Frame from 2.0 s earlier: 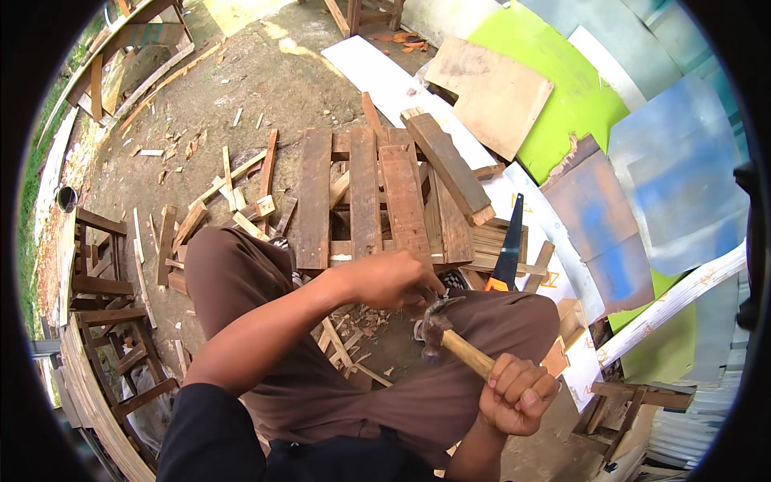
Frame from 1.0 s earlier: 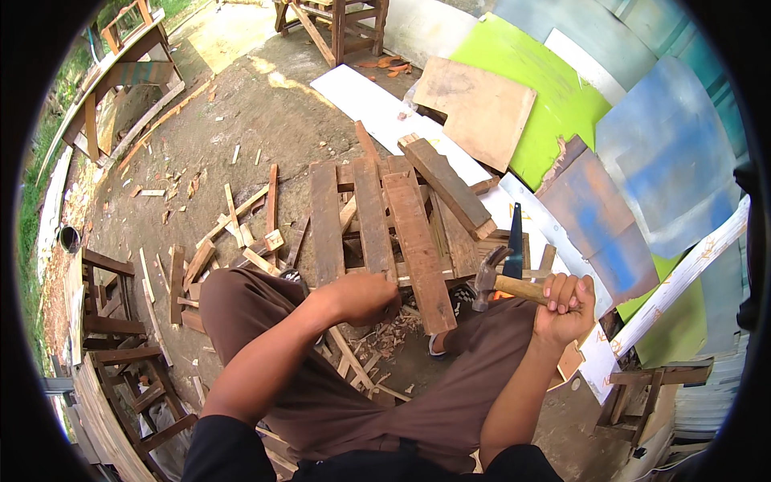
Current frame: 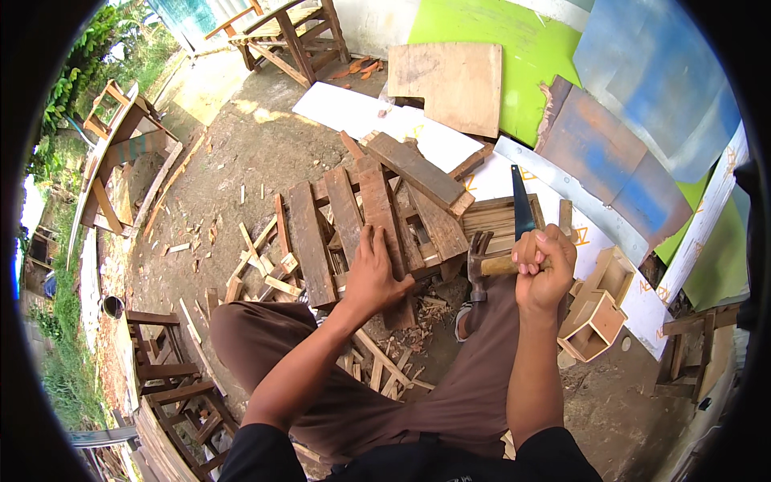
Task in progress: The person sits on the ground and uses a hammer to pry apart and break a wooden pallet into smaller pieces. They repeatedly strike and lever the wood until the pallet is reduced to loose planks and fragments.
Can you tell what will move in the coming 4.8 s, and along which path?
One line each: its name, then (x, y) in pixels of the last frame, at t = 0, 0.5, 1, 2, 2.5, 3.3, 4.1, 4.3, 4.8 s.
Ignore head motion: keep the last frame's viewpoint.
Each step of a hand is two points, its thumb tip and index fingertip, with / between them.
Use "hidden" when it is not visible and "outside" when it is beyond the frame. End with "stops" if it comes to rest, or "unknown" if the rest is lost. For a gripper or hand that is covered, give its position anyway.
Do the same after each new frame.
claw hammer with wooden handle: (500, 265) (500, 262) (484, 262) (473, 246) (475, 276) (445, 296) (439, 286) (437, 280) (428, 279)
reddish-brown wooden plank: (385, 245) (349, 259) (327, 259) (357, 250) (361, 251) (382, 253) (404, 253) (400, 253) (395, 254)
left hand: (408, 276)/(376, 225) (325, 272)/(338, 240) (306, 257)/(327, 251) (369, 278)/(349, 237) (383, 278)/(361, 245) (382, 281)/(387, 234) (388, 281)/(393, 234) (391, 283)/(385, 231) (393, 298)/(383, 230)
right hand: (542, 233)/(547, 261) (541, 228)/(544, 254) (538, 228)/(539, 254) (513, 233)/(512, 238) (474, 297)/(488, 283) (448, 300)/(452, 275) (440, 292)/(444, 269) (437, 287)/(442, 261) (424, 286)/(432, 259)

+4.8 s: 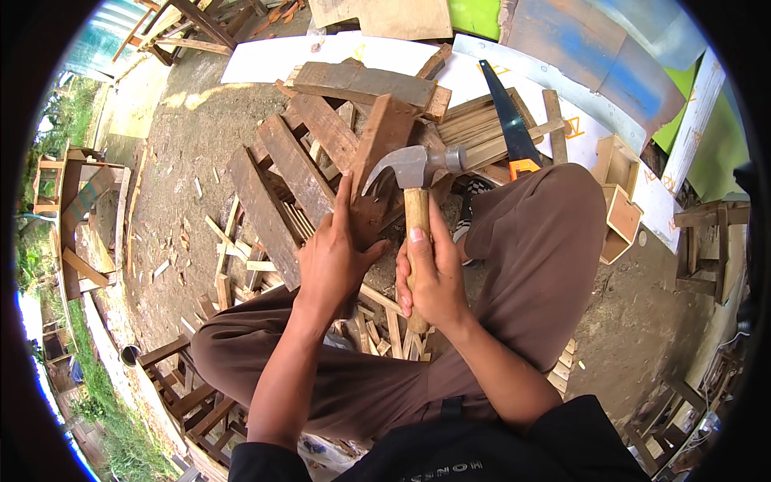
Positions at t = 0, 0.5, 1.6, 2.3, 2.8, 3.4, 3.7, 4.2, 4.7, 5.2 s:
claw hammer with wooden handle: (417, 217) (421, 212) (419, 219) (451, 194) (419, 222) (452, 194) (435, 204) (429, 211) (425, 215) (454, 223)
left hand: (382, 247)/(344, 171) (380, 246)/(345, 174) (375, 249)/(342, 176) (376, 246)/(338, 174) (376, 247)/(338, 176) (378, 246)/(334, 174) (376, 246)/(332, 175) (374, 246)/(332, 174) (378, 243)/(333, 171) (373, 231)/(332, 181)
right hand: (414, 228)/(415, 189) (421, 222)/(424, 181) (413, 227)/(415, 193) (451, 210)/(455, 169) (415, 227)/(415, 195) (457, 204)/(455, 166) (439, 210)/(434, 175) (425, 217)/(425, 184) (427, 224)/(421, 191) (445, 253)/(467, 188)

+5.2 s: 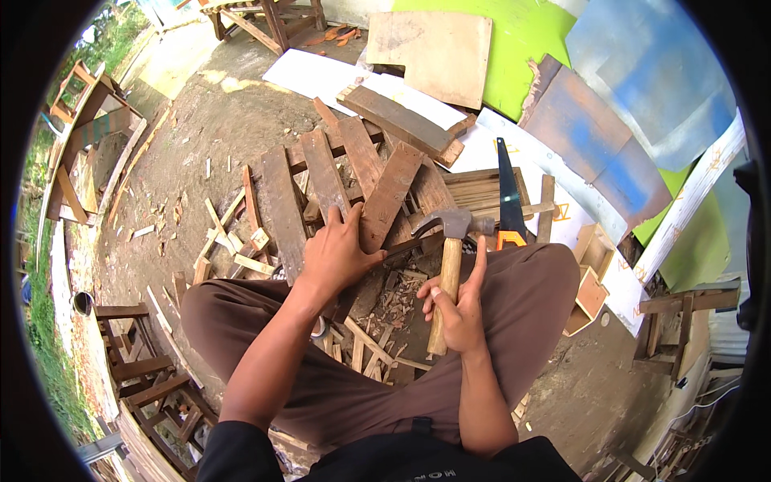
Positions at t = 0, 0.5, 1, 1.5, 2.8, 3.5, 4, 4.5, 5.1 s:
claw hammer with wooden handle: (449, 265) (452, 296) (448, 287) (380, 206) (337, 224) (470, 229) (475, 240) (453, 242) (437, 242)
reddish-brown wooden plank: (372, 225) (361, 227) (364, 230) (352, 226) (373, 233) (367, 229) (349, 220) stops
left hand: (377, 257)/(353, 204) (351, 253)/(357, 206) (340, 202)/(341, 181) (342, 195)/(337, 196) (319, 170)/(298, 165) (322, 156)/(299, 160) (399, 243)/(413, 213) (387, 256)/(397, 231) (366, 250)/(369, 219)
right hand: (437, 288)/(466, 240) (449, 343)/(451, 310) (440, 260)/(441, 239) (350, 206)/(345, 193) (297, 149)/(328, 185) (548, 210)/(536, 234) (573, 172)/(561, 208) (541, 166)/(534, 203) (531, 159)/(520, 196)

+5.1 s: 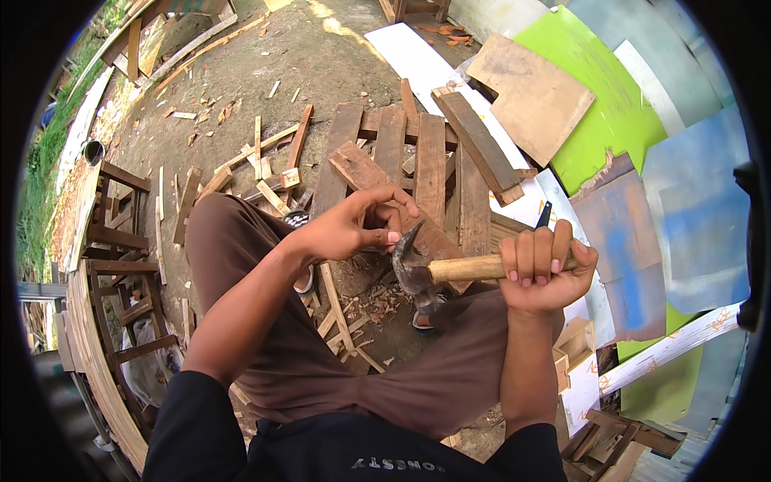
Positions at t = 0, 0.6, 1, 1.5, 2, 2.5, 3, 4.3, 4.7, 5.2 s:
claw hammer with wooden handle: (470, 269) (465, 271) (487, 262) (492, 270) (497, 271) (525, 295) (524, 296) (549, 276) (552, 277) (544, 273)
reddish-brown wooden plank: (395, 207) (395, 207) (395, 207) (395, 207) (395, 207) (404, 219) (404, 218) (403, 176) (401, 157) (393, 204)
left hand: (399, 242)/(416, 216) (401, 223)/(416, 205) (412, 215)/(416, 226) (425, 228)/(410, 243) (421, 207)/(415, 220) (415, 225)/(410, 188) (416, 225)/(409, 191) (375, 159)/(378, 185) (394, 170)/(367, 182) (416, 228)/(394, 183)
right hand: (583, 241)/(559, 267) (560, 277)/(537, 295) (588, 245)/(559, 270) (593, 252)/(565, 273) (595, 257)/(571, 281) (596, 295)/(573, 313) (595, 307)/(573, 322) (625, 275)/(607, 289) (624, 273)/(606, 288) (616, 263)/(598, 282)

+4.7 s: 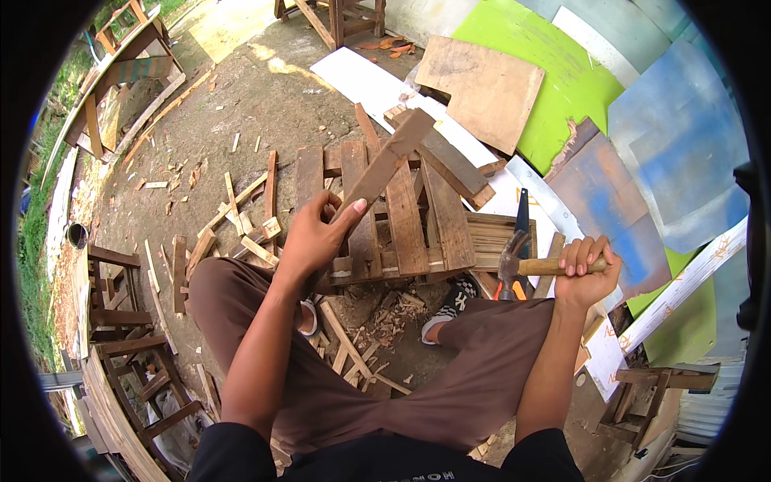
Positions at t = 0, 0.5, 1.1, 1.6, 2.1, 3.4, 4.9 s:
claw hammer with wooden handle: (540, 266) (531, 265) (457, 270) (365, 239) (345, 229) (361, 233) (367, 210)
reddish-brown wooden plank: (367, 192) (372, 237) stops
dark wooden beam with pale end blocks: (255, 237) (255, 237) (255, 237) (255, 237) (255, 237) (255, 246) (212, 176)
left hand: (364, 205)/(342, 221) (399, 253)/(368, 214) (334, 207)/(313, 186) (248, 312)/(246, 314) (278, 250)/(263, 241) (277, 248)/(265, 223) (190, 159)/(187, 165)
right hand: (610, 243)/(595, 262) (599, 237)/(586, 259) (471, 248)/(473, 258) (371, 280)/(404, 277) (333, 294)/(367, 282) (330, 306)/(350, 297) (347, 268)/(358, 262)

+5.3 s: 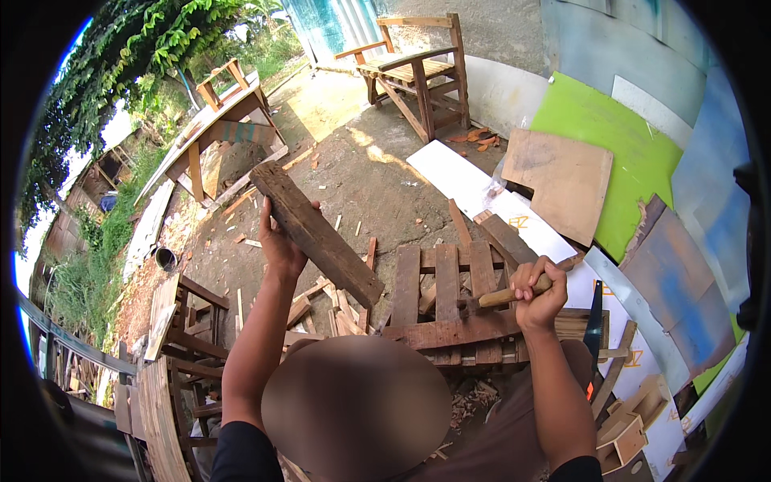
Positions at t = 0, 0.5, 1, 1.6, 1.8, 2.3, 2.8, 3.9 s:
claw hammer with wooden handle: (498, 298) (579, 310) (583, 332) (585, 331) (584, 334) (582, 339) (568, 328) (561, 359)
reddish-brown wooden plank: (455, 331) (455, 331) (455, 331) (467, 283) stops
dark wooden beam with pale end blocks: (317, 236) (379, 293) (441, 366) (438, 338) (446, 337) (448, 340) (448, 340) (467, 337)
left hand: (264, 199)/(298, 194) (350, 264)/(391, 255) (487, 366)/(471, 342) (487, 343)/(481, 303) (495, 352)/(498, 312) (522, 357)/(535, 307) (521, 311)/(525, 287) (490, 354)/(499, 315)
right hand: (549, 262)/(537, 284) (660, 293)/(640, 313) (667, 313)/(643, 335) (667, 311)/(643, 333) (666, 314)/(641, 335) (669, 325)/(643, 346) (644, 340)/(618, 340) (551, 349)/(550, 344)

